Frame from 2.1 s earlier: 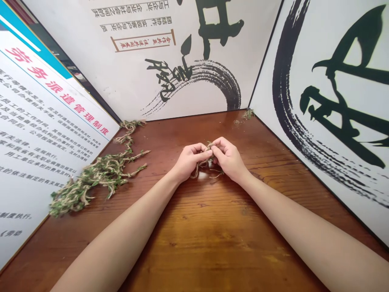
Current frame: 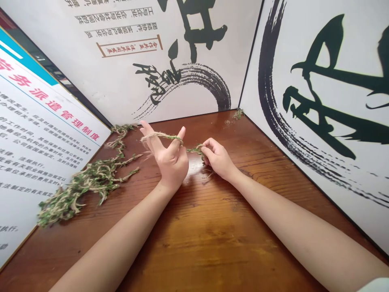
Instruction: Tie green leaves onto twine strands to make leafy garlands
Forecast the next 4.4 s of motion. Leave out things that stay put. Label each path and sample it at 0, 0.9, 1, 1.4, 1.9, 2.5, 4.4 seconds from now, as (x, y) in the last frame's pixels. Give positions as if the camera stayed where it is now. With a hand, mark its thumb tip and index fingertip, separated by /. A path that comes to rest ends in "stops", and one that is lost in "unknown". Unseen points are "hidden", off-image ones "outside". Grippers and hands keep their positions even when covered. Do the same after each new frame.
twine strand with green leaves: (190, 149) (180, 150) (180, 149) (181, 148) (180, 147) (185, 155) (202, 144)
left hand: (181, 143)/(189, 131) (163, 139)/(168, 137) (162, 139)/(168, 137) (162, 139)/(167, 137) (161, 140)/(167, 138) (169, 136)/(178, 138) (162, 137)/(166, 140)
right hand: (200, 147)/(204, 151) (202, 155)/(199, 157) (203, 154)/(201, 157) (208, 151)/(206, 155) (211, 148)/(209, 150) (213, 147)/(211, 137) (206, 149)/(206, 154)

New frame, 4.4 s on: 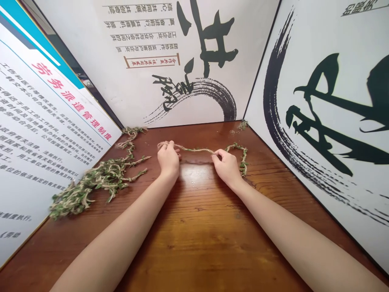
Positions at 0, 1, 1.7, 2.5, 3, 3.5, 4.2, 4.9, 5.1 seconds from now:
left hand: (173, 141)/(176, 144) (207, 153)/(206, 160) (210, 158)/(205, 164) (195, 144)/(187, 153) (182, 145)/(173, 138) (213, 159)/(213, 157) (210, 156)/(208, 159) (211, 153)/(206, 159) (213, 156)/(211, 149)
right hand: (213, 156)/(212, 160) (216, 154)/(213, 157) (213, 155)/(207, 152) (207, 156)/(206, 167) (210, 148)/(212, 163) (220, 143)/(216, 163) (210, 154)/(213, 161) (209, 151)/(214, 157) (211, 150)/(214, 154)

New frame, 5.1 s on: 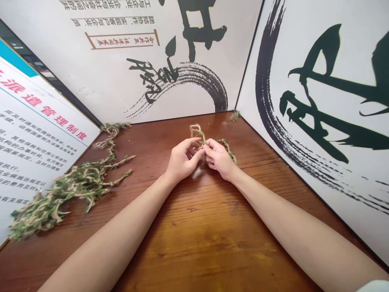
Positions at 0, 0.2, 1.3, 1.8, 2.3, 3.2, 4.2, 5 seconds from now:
left hand: (204, 152)/(202, 145) (205, 152)/(203, 156) (201, 147)/(199, 150) (198, 147)/(195, 147) (196, 149)/(195, 147) (199, 145)/(199, 142) (201, 147)/(195, 148) (202, 148)/(199, 152)
right hand: (201, 146)/(206, 149) (202, 145)/(207, 150) (201, 144)/(202, 148) (198, 148)/(199, 150) (198, 149)/(200, 153) (199, 149)/(200, 151) (198, 150)/(198, 156) (204, 149)/(206, 156)

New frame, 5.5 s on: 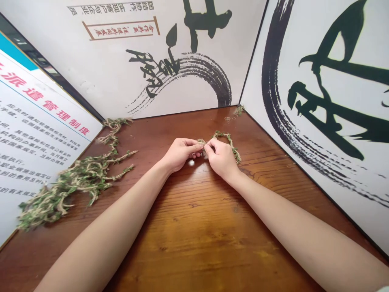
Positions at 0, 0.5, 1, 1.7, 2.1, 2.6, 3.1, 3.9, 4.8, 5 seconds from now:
left hand: (206, 148)/(203, 150) (206, 149)/(205, 150) (196, 145)/(194, 142) (204, 148)/(205, 148) (202, 146)/(200, 150) (201, 145)/(200, 149) (204, 147)/(200, 147) (200, 147)/(199, 147) (198, 144)/(197, 132) (179, 148)/(186, 142)

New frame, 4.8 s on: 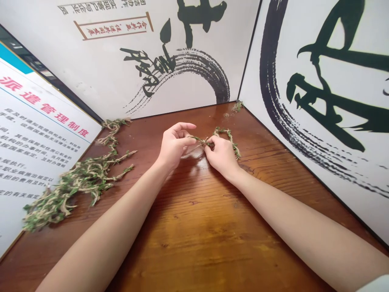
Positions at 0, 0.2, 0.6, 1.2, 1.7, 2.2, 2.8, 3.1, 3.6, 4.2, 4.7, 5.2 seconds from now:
twine strand with green leaves: (205, 144) (204, 144) (202, 143) (202, 144) (200, 146) (199, 143) (198, 141) (199, 141) (202, 139) (219, 133) (205, 143) (202, 142)
left hand: (195, 142)/(194, 130) (177, 146)/(184, 140) (177, 158)/(175, 137) (195, 143)/(196, 149) (194, 142)/(192, 148) (190, 140)/(189, 148) (186, 139)/(185, 148) (186, 139)/(185, 147) (190, 138)/(191, 144) (199, 144)/(197, 152) (195, 144)/(194, 152) (199, 143)/(199, 147)
right hand: (206, 146)/(205, 148) (206, 147)/(205, 147) (204, 146)/(204, 149) (204, 148)/(202, 144) (208, 147)/(203, 143) (208, 147)/(202, 143) (208, 146)/(203, 145) (209, 145)/(204, 144) (213, 146)/(213, 122) (199, 150)/(193, 136) (204, 143)/(205, 143) (202, 144)/(202, 144)

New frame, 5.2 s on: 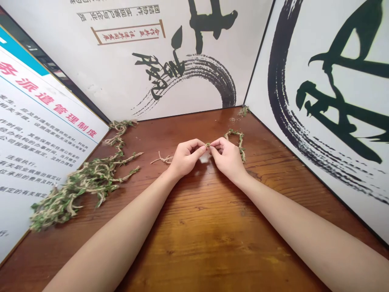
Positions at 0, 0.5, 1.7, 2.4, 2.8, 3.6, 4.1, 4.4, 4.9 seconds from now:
twine strand with green leaves: (210, 146) (210, 144) (214, 141) (211, 144) (210, 146) (218, 138) (217, 137) (219, 137) (212, 141)
left hand: (207, 147)/(207, 151) (209, 150)/(210, 150) (211, 152)/(206, 158) (209, 146)/(209, 150) (211, 148)/(211, 149) (210, 143)/(206, 146) (202, 141)/(203, 147) (214, 147)/(214, 147) (216, 147)/(208, 141)
right hand: (210, 147)/(210, 148) (208, 150)/(206, 148) (212, 141)/(214, 148) (209, 146)/(210, 151) (209, 148)/(209, 152) (216, 138)/(216, 144) (219, 142)/(215, 140) (214, 141)/(213, 142) (206, 147)/(209, 147)

